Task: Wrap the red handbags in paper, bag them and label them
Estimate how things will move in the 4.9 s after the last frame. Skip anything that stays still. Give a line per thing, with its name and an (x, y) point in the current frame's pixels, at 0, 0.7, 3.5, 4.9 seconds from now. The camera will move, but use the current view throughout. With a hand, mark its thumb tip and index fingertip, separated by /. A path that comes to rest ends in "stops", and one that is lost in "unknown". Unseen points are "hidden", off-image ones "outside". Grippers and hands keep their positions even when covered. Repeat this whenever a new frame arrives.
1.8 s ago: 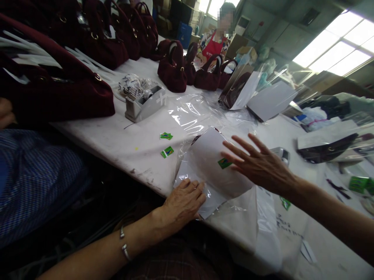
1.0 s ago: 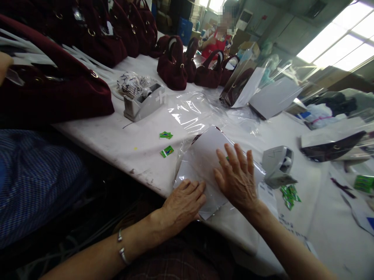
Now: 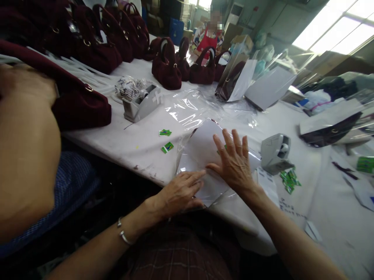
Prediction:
red handbag in white paper and clear bag with green sticker: (207, 159) (217, 162) stops
left hand: (205, 203)/(204, 184) (185, 195)/(190, 186) (188, 200)/(196, 192) (188, 201)/(195, 191)
right hand: (208, 160)/(215, 135) (194, 210)/(196, 188) unknown

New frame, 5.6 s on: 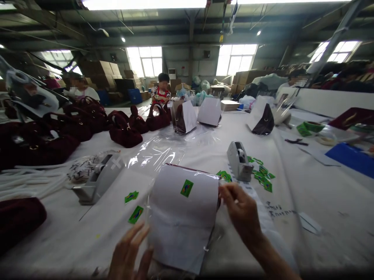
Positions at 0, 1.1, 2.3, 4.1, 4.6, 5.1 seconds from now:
red handbag in white paper and clear bag with green sticker: (183, 216) (196, 214) (195, 214) (193, 214) (192, 216) (192, 219)
right hand: (214, 189)/(215, 193) (222, 178)/(215, 162) (209, 173)/(206, 172) (245, 173)/(245, 179) (208, 178)/(211, 175) (208, 181)/(210, 183)

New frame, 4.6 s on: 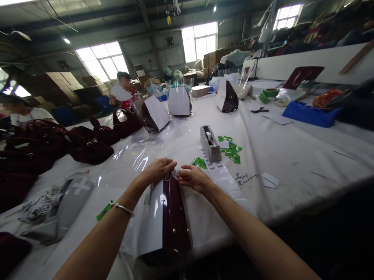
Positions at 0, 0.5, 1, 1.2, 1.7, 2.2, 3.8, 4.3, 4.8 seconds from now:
red handbag in white paper and clear bag with green sticker: (164, 216) (165, 218) (161, 210) (164, 225) (160, 216) (162, 212) (154, 210) (153, 211) (154, 208)
left hand: (177, 163)/(174, 172) (177, 163)/(173, 171) (179, 164)/(177, 167) (191, 199)/(191, 200) (183, 267)/(187, 256) (187, 254)/(183, 257) (178, 246)/(185, 244) stops
right hand: (176, 172)/(181, 168) (178, 175)/(182, 176) (206, 251)/(201, 223) outside/(196, 266) outside (211, 279)/(213, 232) unknown

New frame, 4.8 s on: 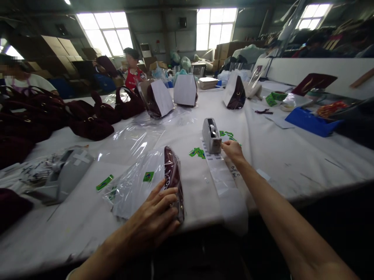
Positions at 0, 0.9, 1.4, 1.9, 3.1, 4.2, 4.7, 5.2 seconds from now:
red handbag in white paper and clear bag with green sticker: (155, 184) (155, 181) (153, 184) (152, 192) (143, 197) (146, 188) (151, 186) (151, 186)
left hand: (175, 219)/(180, 216) (175, 218)/(180, 217) (177, 220)/(179, 220) (144, 194)/(137, 172) (132, 274)/(141, 255) unknown
right hand: (219, 146)/(222, 149) (175, 198)/(181, 183) (176, 194)/(184, 184) (179, 169)/(182, 176) (156, 184)/(153, 168) (181, 202)/(180, 175) (224, 169)/(226, 163) (220, 161)/(220, 155)

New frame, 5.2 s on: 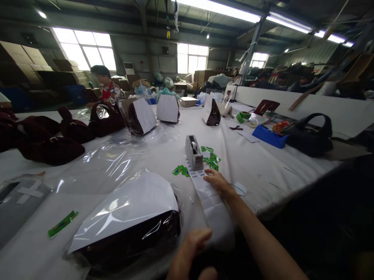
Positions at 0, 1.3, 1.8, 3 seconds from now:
white barcode label: hidden (197, 182) (198, 184) (158, 197)
left hand: (203, 264)/(202, 233) (206, 184)/(204, 177) (204, 183)/(200, 180) (218, 245)/(206, 214)
right hand: (204, 178)/(203, 172) (201, 182)/(199, 181) (203, 182)/(200, 181) (154, 198)/(157, 190)

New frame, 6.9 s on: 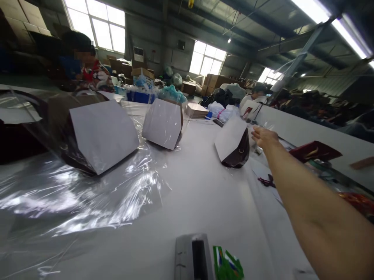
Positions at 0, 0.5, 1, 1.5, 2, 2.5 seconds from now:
red handbag in white paper and open clear bag: (233, 143) (235, 165) hidden hidden hidden hidden

